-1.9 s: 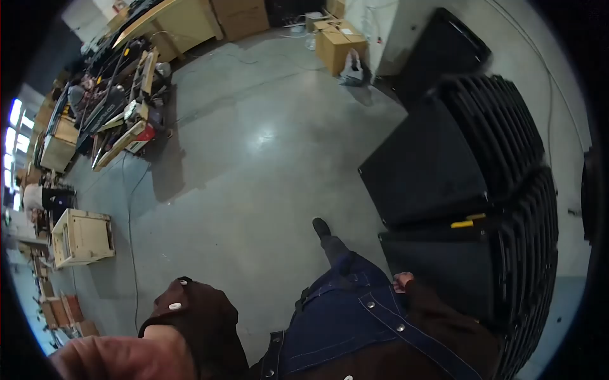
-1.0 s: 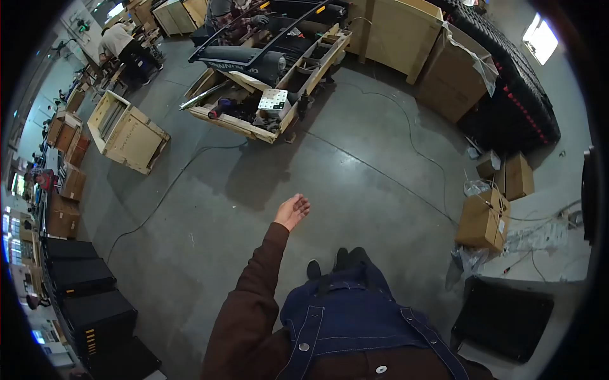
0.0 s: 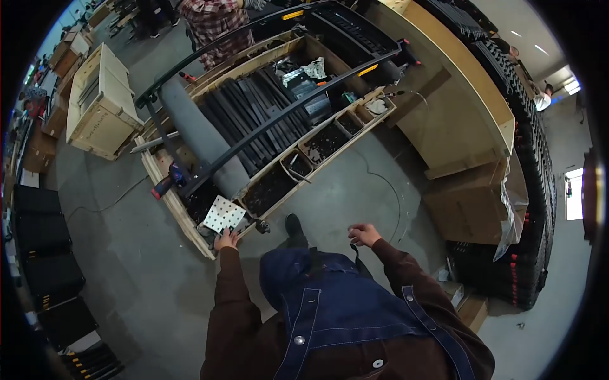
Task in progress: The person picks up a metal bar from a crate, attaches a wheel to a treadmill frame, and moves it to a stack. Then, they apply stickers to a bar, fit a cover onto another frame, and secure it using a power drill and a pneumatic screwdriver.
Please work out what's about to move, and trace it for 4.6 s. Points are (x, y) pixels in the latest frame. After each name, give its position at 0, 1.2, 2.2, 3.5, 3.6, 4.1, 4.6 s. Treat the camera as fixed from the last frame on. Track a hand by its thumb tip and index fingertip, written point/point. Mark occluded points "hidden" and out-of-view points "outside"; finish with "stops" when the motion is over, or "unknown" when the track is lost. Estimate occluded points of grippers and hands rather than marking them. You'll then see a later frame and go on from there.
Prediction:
white sticker sheet with black dots: (224, 215) (370, 49) (378, 61) (253, 159) (248, 154) (223, 168) (246, 249)
left hand: (227, 227)/(226, 229) (366, 68)/(367, 70) (378, 79)/(375, 81) (272, 186)/(271, 182) (268, 182)/(266, 177) (251, 188)/(250, 179) (263, 262)/(265, 255)
right hand: (350, 231)/(347, 231) (381, 40)/(380, 40) (378, 49)/(376, 47) (271, 109)/(275, 109) (273, 109)/(274, 107) (260, 177)/(248, 175) (198, 158)/(204, 157)

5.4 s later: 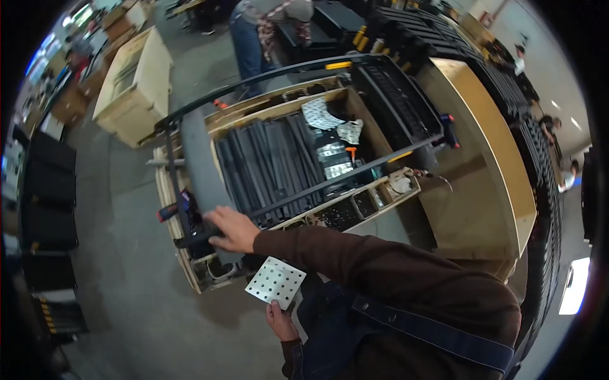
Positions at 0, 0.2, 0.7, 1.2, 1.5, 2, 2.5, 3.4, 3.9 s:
white sticker sheet with black dots: (276, 282) (342, 268) (514, 274) hidden hidden hidden hidden hidden hidden
long black strip: hidden hidden hidden hidden hidden (316, 163) (368, 227) (346, 117) (343, 130)
black UREVO treadmill deck with belt: hidden hidden hidden hidden hidden (290, 27) (290, 27) (293, 108) (303, 110)
left hand: (273, 302)/(275, 295) (327, 277)/(329, 269) (425, 262)/(420, 264) (383, 260)/(380, 262) (360, 269)/(358, 269) (306, 313)/(309, 313) (327, 250)/(328, 250) (332, 166)/(324, 168) (247, 100)/(264, 107)
right hand: (220, 240)/(215, 219) (338, 265)/(332, 247) (514, 279)/(512, 284) (471, 254)/(469, 251) (375, 229)/(373, 228) (317, 185)/(323, 176) (410, 235)/(409, 243) (356, 132)/(352, 119) (350, 139)/(344, 128)

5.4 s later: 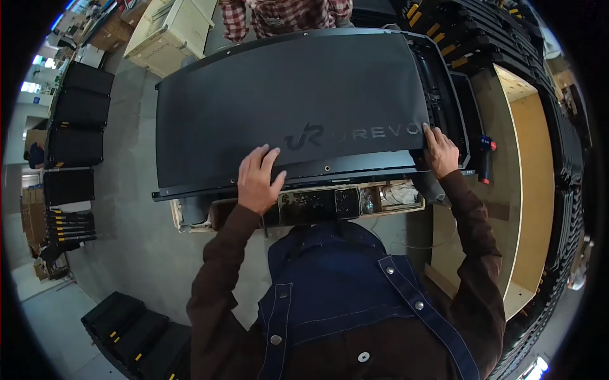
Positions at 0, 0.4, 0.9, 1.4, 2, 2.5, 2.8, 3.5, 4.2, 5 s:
orange pneumatic screwdriver: (431, 191) (431, 191) (431, 191) (431, 191) (431, 191) (433, 195) (436, 194) (426, 259) (383, 217) (400, 201)
left hand: (273, 172)/(267, 151) (158, 184)/(152, 177) (160, 180)/(159, 178) (155, 188)/(151, 184) (200, 241)/(201, 244) (277, 273)/(279, 277) (280, 264)/(279, 267) (242, 214)/(239, 214) (313, 234)/(321, 227) (334, 199)/(339, 200)
right hand: (431, 147)/(428, 125) (432, 145)/(431, 132) (433, 146)/(435, 132) (445, 154)/(448, 147) (435, 217)/(430, 221) (427, 193)/(428, 183) (429, 203)/(428, 197) (443, 248)/(433, 240) (402, 200)/(401, 183) (398, 190)/(405, 169)

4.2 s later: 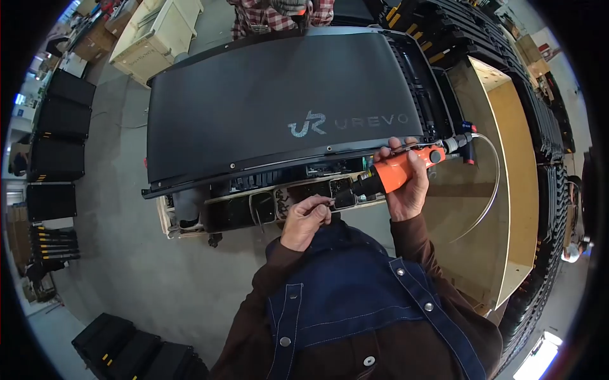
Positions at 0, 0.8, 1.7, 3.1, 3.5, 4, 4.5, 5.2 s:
orange pneumatic screwdriver: (400, 169) (409, 156) (341, 136) (356, 135) stops
silver wrench: (258, 215) (258, 215) (258, 215) (250, 231) (249, 264) (254, 268) (275, 258) (311, 221)
left hand: (325, 207)/(331, 201) (340, 175)/(344, 176) (290, 144)/(298, 151) (253, 237)/(249, 231) (242, 250)/(248, 251) (245, 252)/(251, 248) (266, 235)/(267, 228) (318, 222)/(310, 213)
right hand: (413, 154)/(408, 142) (406, 148)/(409, 132) (324, 152)/(317, 132) (266, 213)/(263, 210) (267, 215)/(268, 213) (259, 213)/(263, 211) (274, 221)/(271, 217) (323, 214)/(319, 213)

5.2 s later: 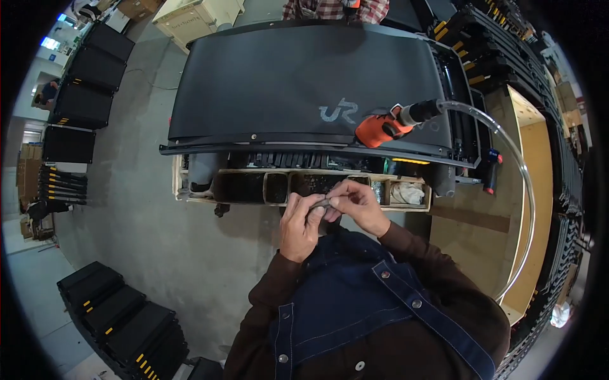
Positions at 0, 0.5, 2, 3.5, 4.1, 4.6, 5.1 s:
orange pneumatic screwdriver: (385, 127) (380, 120) (373, 121) (416, 136) (423, 210) (413, 200) (426, 195)
silver wrench: (320, 206) (333, 221) hidden (251, 190) stops
left hand: (326, 208)/(320, 198) (339, 184)/(341, 187) (357, 157)/(358, 150) (315, 195)/(309, 187) (316, 193)/(318, 187) (314, 184)/(319, 187) (343, 187)/(350, 189)
right hand: (334, 202)/(329, 200) (356, 135)/(356, 101) (354, 126)/(360, 106) (411, 123)/(415, 110) (418, 198)/(428, 189) (409, 189)/(417, 179) (432, 183)/(436, 172)

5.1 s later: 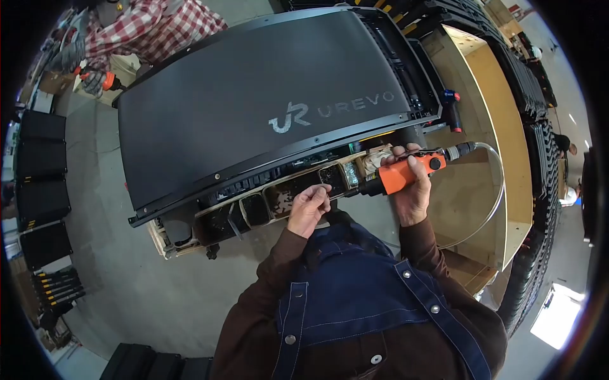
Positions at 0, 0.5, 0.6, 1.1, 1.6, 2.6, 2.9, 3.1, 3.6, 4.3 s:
orange pneumatic screwdriver: (407, 171) (449, 155) (451, 151) (466, 110) (439, 103) (431, 108) (458, 108) (448, 120) (387, 140) (213, 165)
left hand: (322, 191)/(330, 189) (385, 172)/(385, 169) (394, 166)/(392, 164) (404, 116)/(411, 128) (392, 143)/(402, 147) (377, 157)/(382, 156) (385, 151)/(387, 146) (388, 152)/(391, 147) (339, 168)/(333, 165) (213, 180)/(219, 172)
right hand: (412, 160)/(410, 146) (455, 144)/(450, 137) (456, 140)/(450, 135) (456, 106)/(460, 93) (420, 108)/(424, 93) (420, 105)/(422, 92) (460, 100)/(456, 86) (453, 111)/(447, 101) (388, 124)/(384, 124) (200, 167)/(206, 136)

